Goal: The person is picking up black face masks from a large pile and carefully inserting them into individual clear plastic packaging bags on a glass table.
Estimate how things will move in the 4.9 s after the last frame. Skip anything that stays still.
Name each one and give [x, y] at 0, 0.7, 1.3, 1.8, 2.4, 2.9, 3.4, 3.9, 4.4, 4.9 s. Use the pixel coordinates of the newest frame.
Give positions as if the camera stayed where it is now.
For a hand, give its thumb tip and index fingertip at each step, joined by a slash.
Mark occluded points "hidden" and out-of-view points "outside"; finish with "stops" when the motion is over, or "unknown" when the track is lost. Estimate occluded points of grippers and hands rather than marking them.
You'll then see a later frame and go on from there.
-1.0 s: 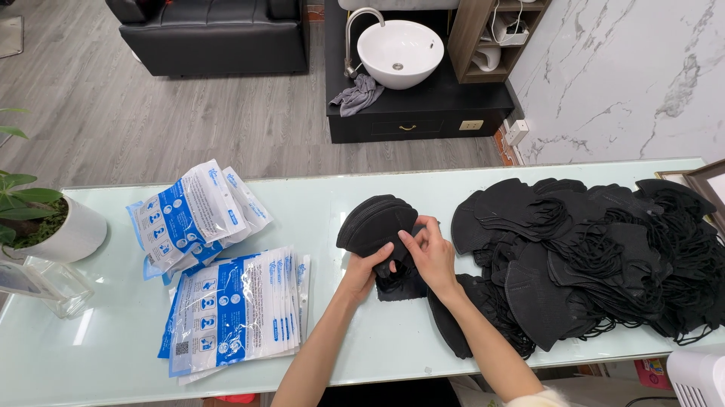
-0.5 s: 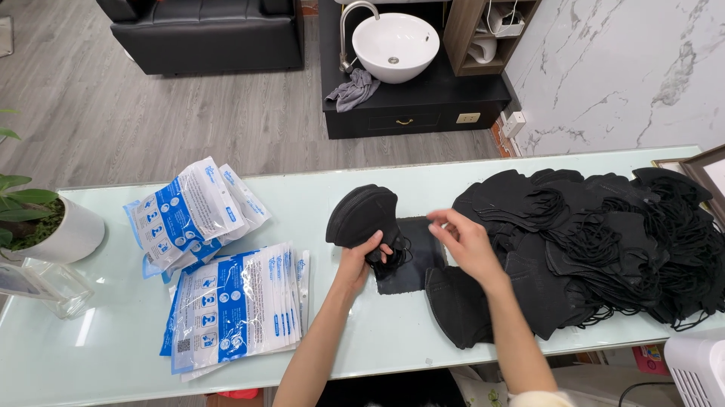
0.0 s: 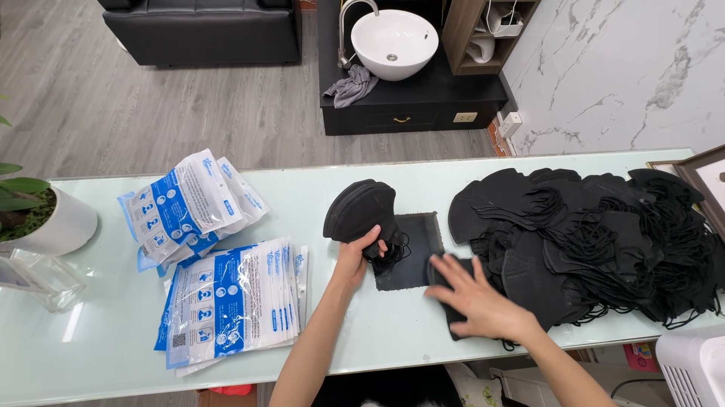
stack of black face masks: [360, 211] [361, 213] [359, 212] [358, 208] [372, 216] [371, 217] [367, 214] [368, 214] [367, 212] [376, 217]
black face mask: hidden [463, 264] [435, 247] [382, 236] [377, 225] hidden hidden hidden hidden hidden
black face mask: hidden hidden hidden hidden hidden hidden [460, 262] [457, 260] [420, 247] [387, 224]
left hand: [380, 227]/[380, 233] [379, 230]/[374, 215] [376, 225]/[371, 214] [360, 216]/[374, 210] [388, 231]/[383, 216] [389, 237]/[379, 222] [384, 232]/[371, 216] [383, 229]/[369, 214] [381, 225]/[371, 212] [342, 221]/[377, 217]
right hand: [456, 326]/[426, 297] [457, 259]/[450, 235] [451, 246]/[456, 237] [394, 222]/[393, 213] [393, 200]/[397, 178] [398, 197]/[399, 181] [456, 250]/[446, 231] [462, 241]/[454, 234] [436, 221]/[434, 212] [417, 202]/[419, 199]

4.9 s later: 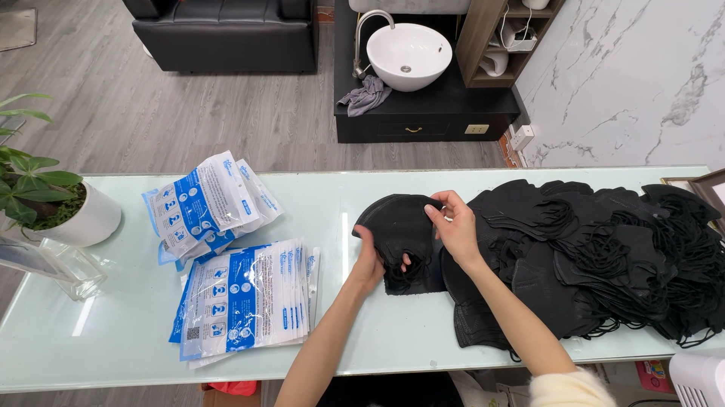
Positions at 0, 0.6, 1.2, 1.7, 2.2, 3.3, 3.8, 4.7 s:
black face mask: hidden hidden [469, 269] [463, 246] [407, 255] [392, 232] hidden hidden
black face mask: hidden hidden hidden hidden hidden hidden [479, 272] [437, 262]
left hand: [356, 223]/[389, 221] [405, 244]/[398, 225] [399, 238]/[389, 221] [397, 236]/[388, 222] [391, 231]/[382, 216] [404, 236]/[396, 223] [398, 230]/[391, 218] [394, 225]/[395, 223]
right hand: [429, 208]/[431, 205] [412, 214]/[412, 194] [451, 254]/[450, 238] [469, 227]/[469, 222] [435, 225]/[441, 219] [420, 202]/[415, 189] [475, 257]/[466, 244] [466, 240]/[458, 231]

